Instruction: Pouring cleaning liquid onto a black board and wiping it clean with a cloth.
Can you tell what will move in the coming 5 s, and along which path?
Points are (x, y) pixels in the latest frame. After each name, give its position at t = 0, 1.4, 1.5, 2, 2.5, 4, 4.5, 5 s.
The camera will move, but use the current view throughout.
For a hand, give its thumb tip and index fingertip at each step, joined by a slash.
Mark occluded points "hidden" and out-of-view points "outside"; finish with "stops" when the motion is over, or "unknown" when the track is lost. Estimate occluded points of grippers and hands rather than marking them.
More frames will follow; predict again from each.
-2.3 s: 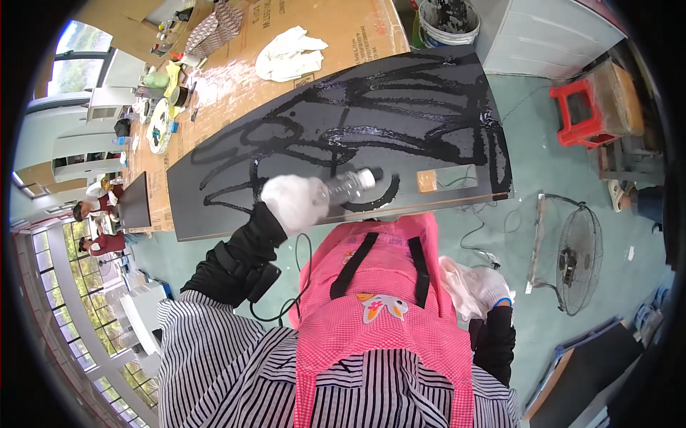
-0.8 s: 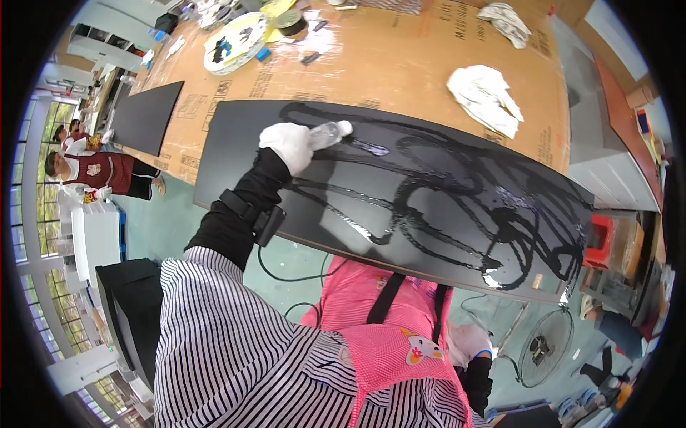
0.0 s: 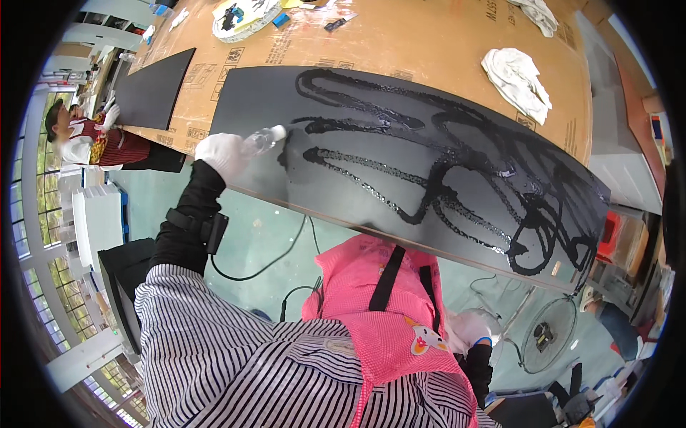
clear plastic bottle with white cap: (258, 142) (268, 203) (268, 206) (435, 272) (513, 277) (259, 130) (224, 125) (205, 102)
white wiping cloth: (457, 332) (459, 340) (460, 339) (456, 343) (449, 343) (412, 311) (351, 295) (306, 236)
left hand: (251, 153)/(242, 153) (252, 212)/(243, 210) (249, 213)/(239, 211) (400, 267)/(399, 251) (479, 264)/(479, 253) (265, 140)/(260, 135) (243, 142)/(240, 131) (234, 129)/(240, 111)
right hand: (447, 315)/(455, 326) (450, 323)/(455, 331) (450, 323)/(455, 331) (449, 327)/(455, 333) (444, 330)/(447, 336) (403, 296)/(414, 307) (337, 277)/(355, 290) (307, 232)/(298, 230)

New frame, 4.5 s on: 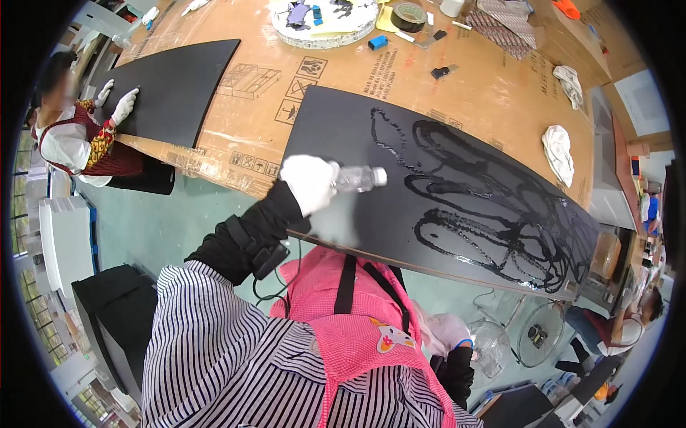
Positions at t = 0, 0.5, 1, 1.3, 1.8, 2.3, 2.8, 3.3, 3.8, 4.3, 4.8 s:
clear plastic bottle with white cap: (355, 179) (349, 146) (354, 53) (367, 63) stops
white wiping cloth: (434, 333) (462, 302) (497, 227) (453, 142) (502, 171) (523, 184) (398, 194) (425, 161) (420, 124) (375, 124) (457, 187)
left hand: (333, 190)/(329, 175) (345, 179)/(341, 152) (367, 72)/(355, 56) (279, 110)/(263, 91) (286, 110)/(271, 89) (293, 103)/(281, 84) (362, 198)/(368, 182) (443, 164)/(443, 147) (422, 129)/(423, 119) (385, 116)/(385, 108) (468, 188)/(468, 173)
right hand: (424, 321)/(431, 327) (464, 298)/(448, 297) (516, 223)/(520, 217) (446, 117)/(454, 124) (492, 151)/(500, 156) (528, 162)/(533, 164) (386, 192)/(392, 171) (414, 148)/(417, 136) (403, 125)/(406, 121) (378, 110)/(362, 111) (442, 184)/(447, 174)

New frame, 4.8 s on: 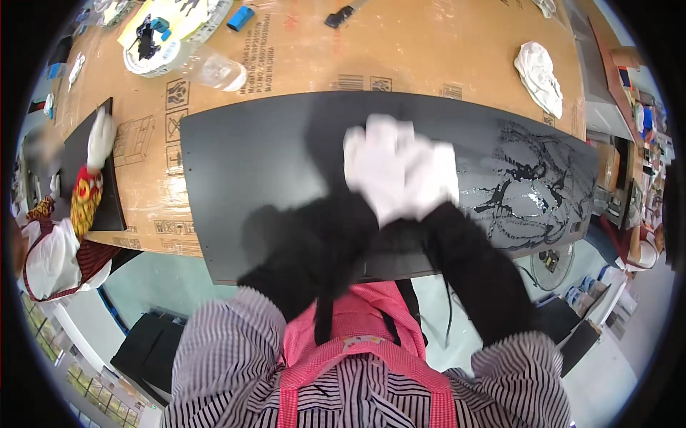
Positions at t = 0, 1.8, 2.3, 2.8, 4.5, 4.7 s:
white wiping cloth: (405, 169) (382, 142) (468, 200) (449, 246) (367, 115) (408, 232)
left hand: (422, 164)/(417, 143) (388, 132)/(380, 116) (492, 213)/(485, 188) (465, 242)/(458, 224) (367, 108)/(355, 90) (396, 234)/(392, 215)
right hand: (382, 173)/(387, 155) (355, 153)/(352, 129) (446, 212)/(447, 194) (429, 234)/(428, 224) (336, 145)/(334, 123) (388, 235)/(367, 228)

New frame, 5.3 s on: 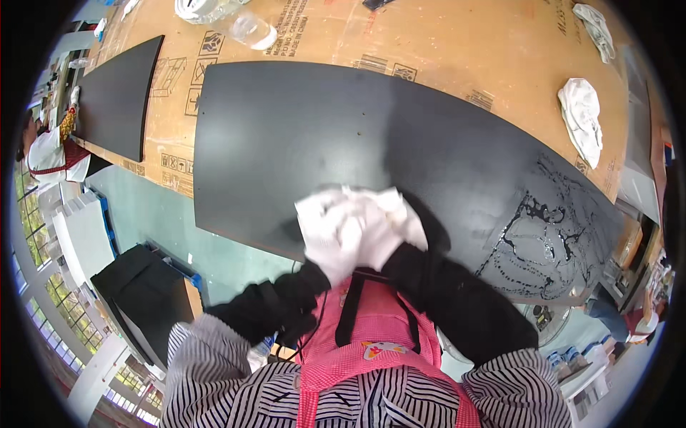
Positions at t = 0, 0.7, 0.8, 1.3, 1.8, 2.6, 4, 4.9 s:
white wiping cloth: (364, 219) (384, 171) (370, 93) (477, 203) (460, 287) (510, 233) (550, 206) (513, 164)
left hand: (359, 214)/(356, 197) (370, 163)/(365, 145) (366, 80)/(361, 71) (493, 200)/(497, 175) (485, 281)/(489, 273) (508, 224)/(508, 213) (531, 199)/(538, 180) (515, 149)/(506, 142)
right hand: (340, 202)/(323, 198) (343, 177)/(339, 153) (344, 104)/(346, 88) (452, 203)/(457, 181) (447, 262)/(454, 251) (491, 241)/(494, 220) (507, 232)/(525, 211) (516, 151)/(519, 150)

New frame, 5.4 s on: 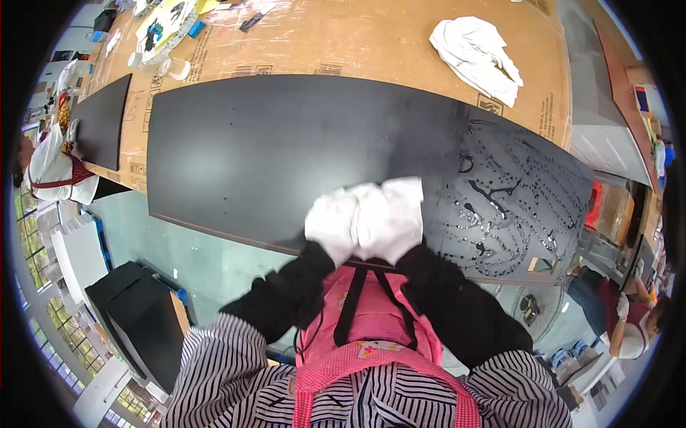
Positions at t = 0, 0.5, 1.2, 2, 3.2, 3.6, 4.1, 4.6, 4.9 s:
white wiping cloth: (373, 216) (359, 214) (390, 230) (434, 232) (433, 233) (437, 109) (422, 147) (397, 208) (403, 103)
left hand: (359, 209)/(355, 189) (347, 212)/(345, 189) (389, 216)/(377, 211) (425, 229)/(422, 216) (428, 221)/(425, 205) (439, 94)/(430, 84) (417, 153)/(407, 143) (384, 208)/(385, 186) (407, 101)/(402, 90)
right hand: (353, 217)/(362, 205) (338, 217)/(339, 205) (376, 223)/(387, 208) (420, 232)/(432, 217) (423, 231)/(436, 211) (424, 102)/(437, 101) (415, 153)/(427, 146) (382, 212)/(395, 191) (391, 105)/(406, 95)

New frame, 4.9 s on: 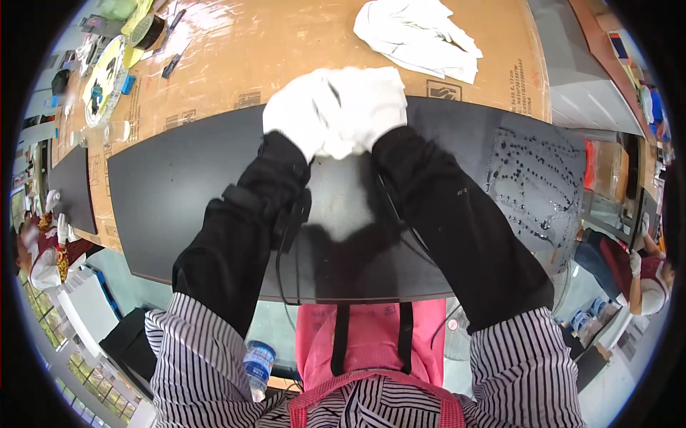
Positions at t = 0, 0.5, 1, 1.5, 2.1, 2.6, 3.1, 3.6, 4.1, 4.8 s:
white wiping cloth: (343, 112) (408, 194) (420, 258) (460, 115) (510, 114) (492, 197) (475, 260) (458, 114) (485, 213) (465, 209)
left hand: (346, 109)/(340, 97) (404, 188)/(399, 174) (416, 242)/(415, 225) (461, 109)/(452, 99) (513, 108)/(507, 95) (482, 197)/(478, 163) (467, 249)/(460, 231) (465, 99)/(453, 85) (489, 210)/(474, 199) (469, 209)/(459, 180)
right hand: (330, 118)/(346, 102) (398, 187)/(409, 180) (407, 251)/(420, 228) (455, 101)/(460, 105) (508, 106)/(514, 99) (486, 202)/(489, 191) (469, 257)/(479, 238) (458, 91)/(461, 93) (485, 206)/(487, 192) (461, 200)/(465, 192)

